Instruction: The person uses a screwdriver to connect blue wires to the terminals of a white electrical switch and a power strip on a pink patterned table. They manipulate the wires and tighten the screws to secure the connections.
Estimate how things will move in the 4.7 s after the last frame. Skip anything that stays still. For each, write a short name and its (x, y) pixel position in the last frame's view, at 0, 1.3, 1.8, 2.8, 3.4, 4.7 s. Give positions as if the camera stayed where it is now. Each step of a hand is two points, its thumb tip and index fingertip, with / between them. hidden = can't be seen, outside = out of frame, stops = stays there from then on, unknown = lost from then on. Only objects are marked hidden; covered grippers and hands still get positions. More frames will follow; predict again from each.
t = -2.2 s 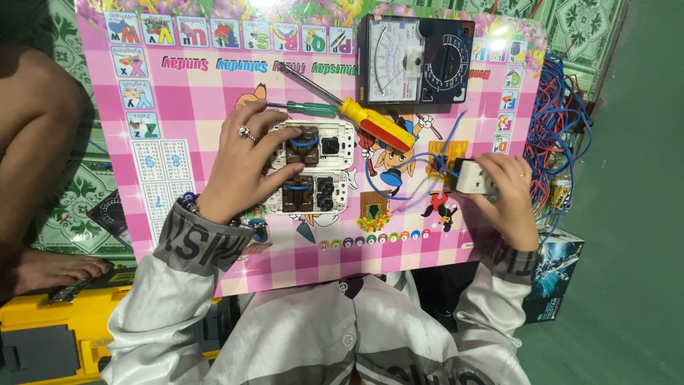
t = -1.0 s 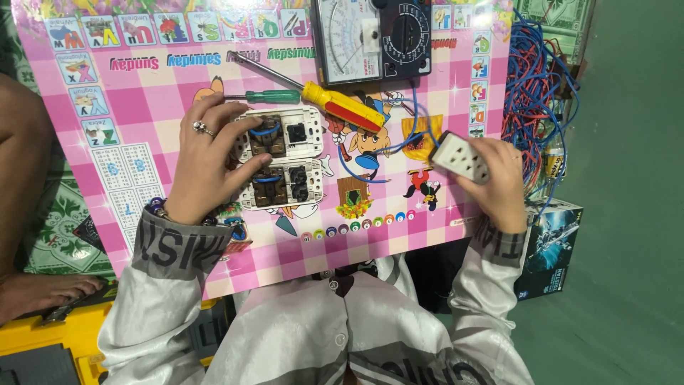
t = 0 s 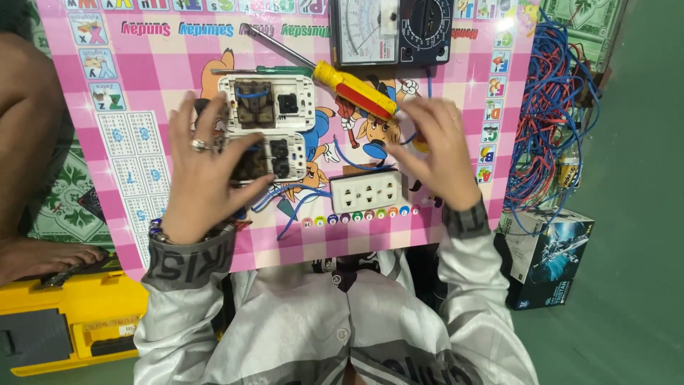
white power strip cover: (367, 192) (362, 187) (361, 184) (373, 167) (405, 162) (360, 183)
yellow and red screwdriver: (340, 83) (531, 216) (524, 210) (411, 177) (434, 171) (493, 203)
white switch plate with double black switch: (263, 159) (244, 160) stops
left hand: (274, 176)/(258, 135) (352, 207)/(350, 174) (349, 203)/(350, 170) (340, 214)/(346, 153) (292, 208)/(262, 151) (331, 199)/(340, 167)
right hand: (379, 153)/(394, 106) (657, 253)/(604, 210) (633, 247)/(590, 209) (392, 192)/(400, 175) (410, 194)/(415, 166) (466, 194)/(486, 201)

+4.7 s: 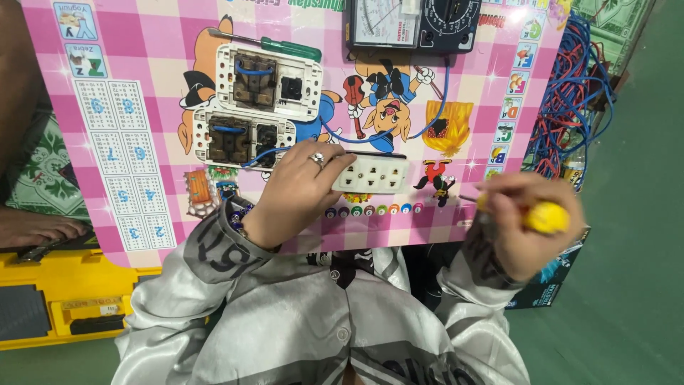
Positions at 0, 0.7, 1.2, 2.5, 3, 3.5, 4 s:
black power strip base with blue wires: (373, 155) (373, 155) (377, 155) (388, 154) (388, 154) (388, 153) (393, 155)
yellow and red screwdriver: (518, 210) (416, 193) (424, 196) (496, 230) (486, 229) (483, 228) (478, 231)
left hand: (336, 189)/(350, 156) (343, 180)/(351, 159) (340, 186)/(353, 160) (367, 198)/(373, 156) (365, 196)/(373, 156) (367, 197)/(374, 156) (373, 188)/(376, 157)
right hand: (487, 197)/(508, 206) (404, 196)/(410, 184) (399, 195)/(413, 192) (548, 244)/(550, 246) (517, 236)/(529, 242) (503, 242)/(520, 245) (541, 299)/(487, 271)

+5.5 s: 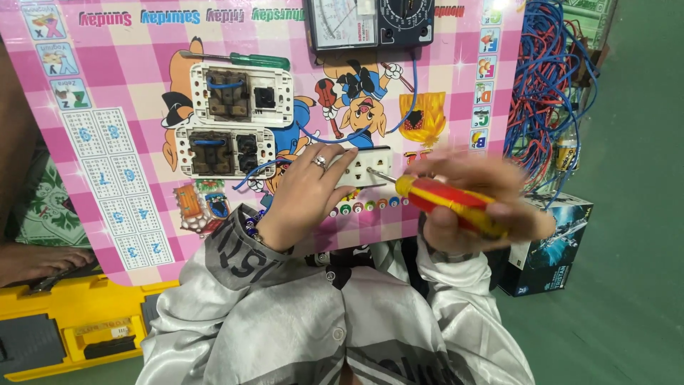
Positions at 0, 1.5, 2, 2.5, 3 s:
yellow and red screwdriver: (436, 199) (423, 213) (423, 208) (437, 209) (431, 195)
left hand: (353, 184)/(355, 153) (345, 184)/(355, 163) (342, 176)/(344, 174) (353, 187)/(347, 155) (349, 190)/(346, 157)
right hand: (461, 209)/(436, 198) (408, 263)/(444, 267) (419, 264)/(467, 261) (477, 273)/(482, 225) (466, 220)/(472, 203)

